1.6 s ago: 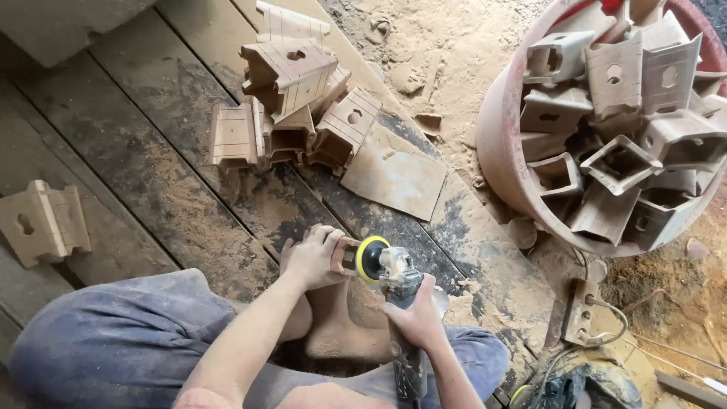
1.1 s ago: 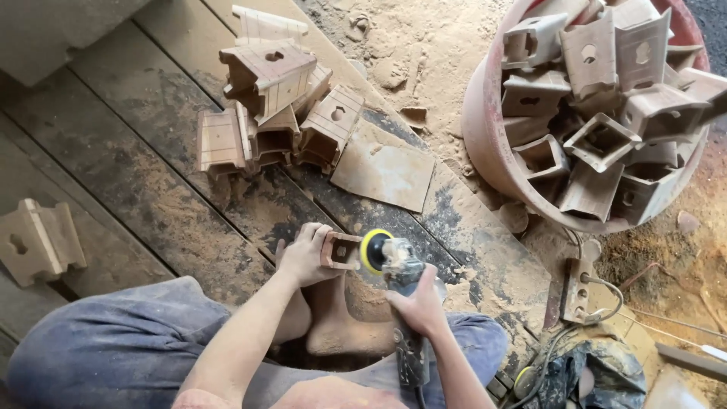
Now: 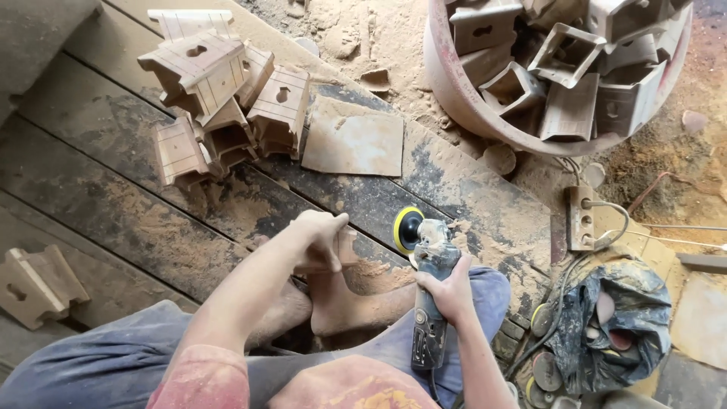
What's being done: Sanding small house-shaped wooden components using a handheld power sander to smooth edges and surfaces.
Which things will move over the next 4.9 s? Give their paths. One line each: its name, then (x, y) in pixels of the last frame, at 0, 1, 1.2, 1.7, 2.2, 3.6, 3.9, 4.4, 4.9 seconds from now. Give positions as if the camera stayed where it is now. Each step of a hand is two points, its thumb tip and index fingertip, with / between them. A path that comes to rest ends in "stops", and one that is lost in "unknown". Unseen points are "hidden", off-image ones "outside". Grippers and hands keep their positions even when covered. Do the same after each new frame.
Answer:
handheld power sander with yellow disc: (431, 278) (409, 284) (404, 283) (406, 287) (404, 289) (388, 299) (400, 292) (383, 292) (382, 293)
hollow house-shaped wooden piece: (332, 248) (313, 225) (312, 230) (314, 226) (314, 219) (311, 234) stops
left hand: (337, 276)/(340, 230) (326, 237)/(318, 200) (329, 240)/(314, 211) (328, 233)/(314, 201) (329, 234)/(296, 204) (319, 251)/(296, 228) (325, 248)/(309, 215) (322, 257)/(310, 217) (321, 257)/(311, 220)
right hand: (415, 274)/(450, 257) (389, 284)/(423, 260) (387, 283)/(417, 261) (389, 288)/(413, 265) (386, 288)/(414, 261) (374, 308)/(396, 280) (386, 298)/(411, 274) (365, 300)/(385, 269) (365, 304)/(389, 267)

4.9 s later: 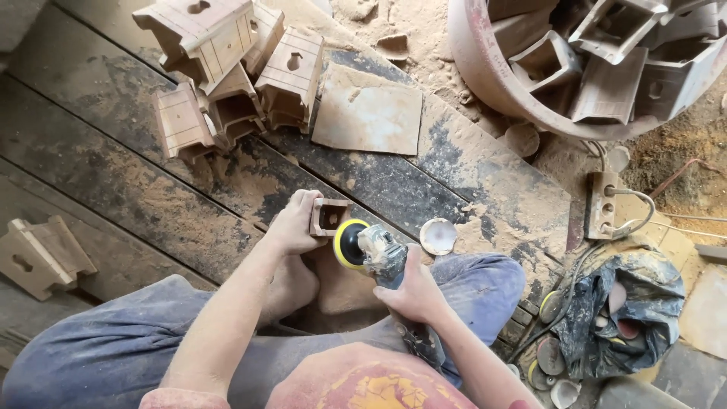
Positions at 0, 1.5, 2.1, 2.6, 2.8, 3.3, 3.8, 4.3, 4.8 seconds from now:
handheld power sander with yellow disc: (395, 282) (401, 256) (414, 259) (461, 267) (459, 268) (460, 267) (462, 267) (456, 267) (451, 268)
hollow house-shaped wooden piece: (328, 218) (328, 220) (323, 219) (381, 145) (374, 112) (378, 111) (418, 119) (385, 118) (385, 118)
left hand: (333, 240)/(323, 201) (322, 235)/(321, 201) (312, 239)/(313, 197) (365, 160)/(379, 123) (381, 148)/(382, 110) (392, 138)/(384, 120) (427, 130)/(428, 82) (376, 136)/(385, 88) (383, 137)/(383, 88)
right hand: (378, 293)/(404, 254) (382, 260)/(410, 226) (392, 257)/(422, 230) (458, 254)/(472, 242) (457, 257)/(468, 235) (456, 254)/(464, 241) (451, 256)/(465, 239) (448, 255)/(462, 238) (446, 252)/(461, 240)

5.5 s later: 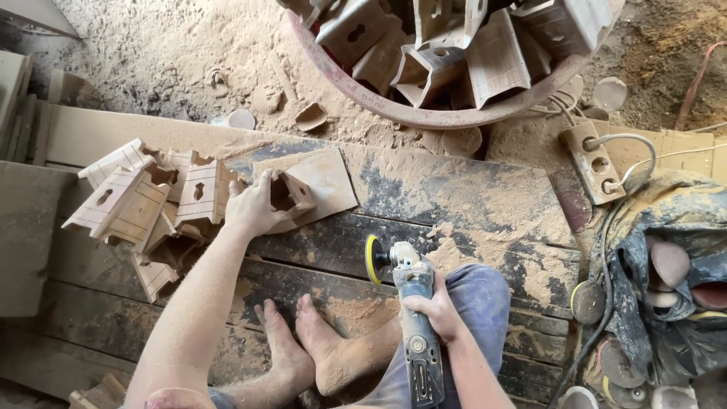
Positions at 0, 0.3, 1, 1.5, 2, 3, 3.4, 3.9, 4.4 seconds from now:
handheld power sander with yellow disc: (416, 311) (414, 311) (416, 306) (371, 332) (347, 344) (337, 349) (354, 338) (404, 318) (403, 315)
hollow house-shaped wooden piece: (289, 197) (287, 197) (301, 207) (283, 288) (281, 297) (288, 296) (275, 296) (287, 227) (287, 201)
left hand: (291, 213)/(266, 168) (296, 214)/(269, 162) (288, 224)/(270, 198) (282, 307)/(268, 271) (287, 322)/(266, 287) (291, 317)/(271, 284) (281, 320)/(259, 285) (281, 225)/(286, 210) (266, 170)/(298, 195)
right hand: (405, 303)/(418, 272) (404, 303)/(420, 264) (407, 300)/(420, 276) (349, 337)/(370, 293) (326, 355)/(348, 303) (318, 360)/(339, 313) (334, 352)/(362, 310) (387, 316)/(412, 287) (386, 309)/(410, 283)

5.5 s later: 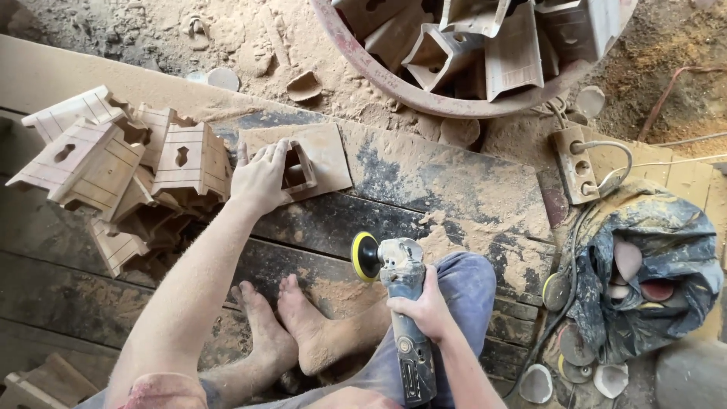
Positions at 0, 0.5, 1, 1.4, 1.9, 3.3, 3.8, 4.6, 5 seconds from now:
handheld power sander with yellow disc: (406, 309) (405, 309) (405, 309) (403, 307) (415, 278) hidden (390, 260) (378, 285) (374, 325)
hollow house-shaped wooden piece: (291, 169) (290, 169) (291, 170) (290, 171) (244, 247) (102, 232) stops
hollow house-shaped wooden piece: (48, 386) (48, 386) (48, 386) (48, 386) (48, 386) (33, 369) (163, 313) (256, 279) (279, 270)
left hand: (287, 194)/(283, 139) (286, 196)/(285, 135) (286, 201)/(285, 140) (286, 200)/(288, 138) (238, 276)/(197, 230) (8, 386)/outside (148, 355)/(150, 318) (250, 313)/(217, 263) (272, 301)/(265, 255)
right hand: (390, 302)/(413, 272) (389, 303)/(412, 275) (389, 303)/(410, 272) (389, 303)/(410, 271) (405, 296)/(415, 274) unknown

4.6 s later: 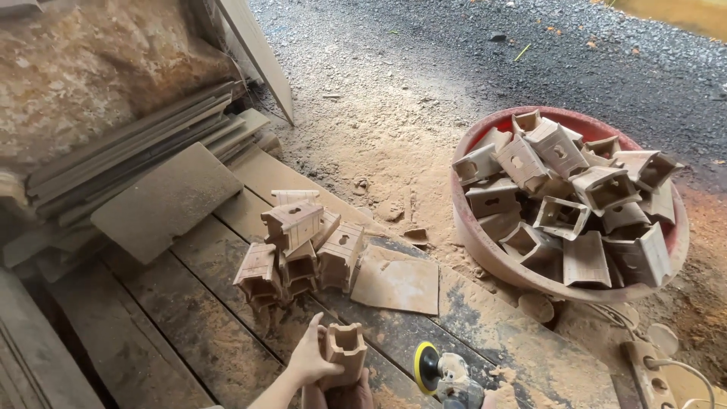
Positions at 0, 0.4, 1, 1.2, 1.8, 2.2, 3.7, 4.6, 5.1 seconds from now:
handheld power sander with yellow disc: (458, 389) outside outside outside outside outside (412, 395) outside outside
hollow house-shaped wooden piece: (343, 353) (358, 356) (361, 359) (358, 358) (360, 357) (359, 360) (356, 360) (362, 389) (360, 350)
left hand: (338, 372)/(329, 321) (348, 379)/(360, 334) (360, 389)/(354, 329) (360, 387)/(351, 332) (360, 386)/(351, 334) (359, 389)/(349, 335) (358, 384)/(351, 337) (385, 392)/(376, 352) (364, 374)/(357, 328)
right hand: (366, 367)/(342, 349) outside/(458, 389) outside/(448, 399) outside/(432, 392) outside/(435, 391) outside/(427, 393) (393, 389)/(421, 368) (448, 405)/(482, 390) (425, 408)/(453, 389)

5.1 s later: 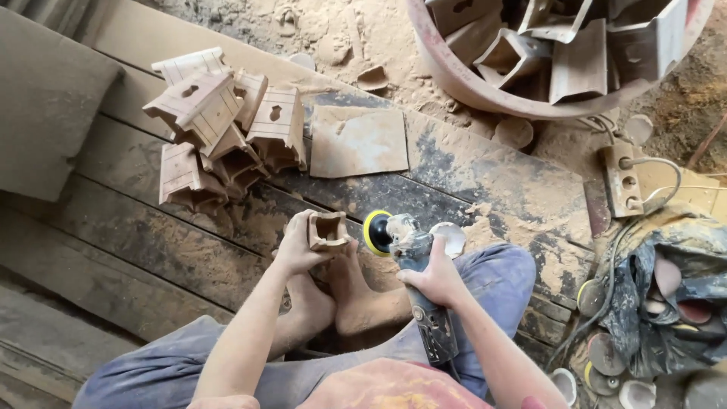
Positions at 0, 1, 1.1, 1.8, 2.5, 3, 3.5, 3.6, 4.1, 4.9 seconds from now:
handheld power sander with yellow disc: (419, 278) (399, 280) (406, 279) (398, 286) (404, 282) (395, 282) (388, 266) (388, 264) (400, 259) (411, 256)
right hand: (401, 275)/(429, 247) (381, 283)/(405, 254) (386, 278)/(413, 253) (380, 286)/(405, 259) (382, 279)/(409, 253) (375, 282)/(398, 253) (370, 264)/(395, 236) (369, 263)/(394, 236) (381, 255)/(407, 232) (390, 252)/(414, 229)

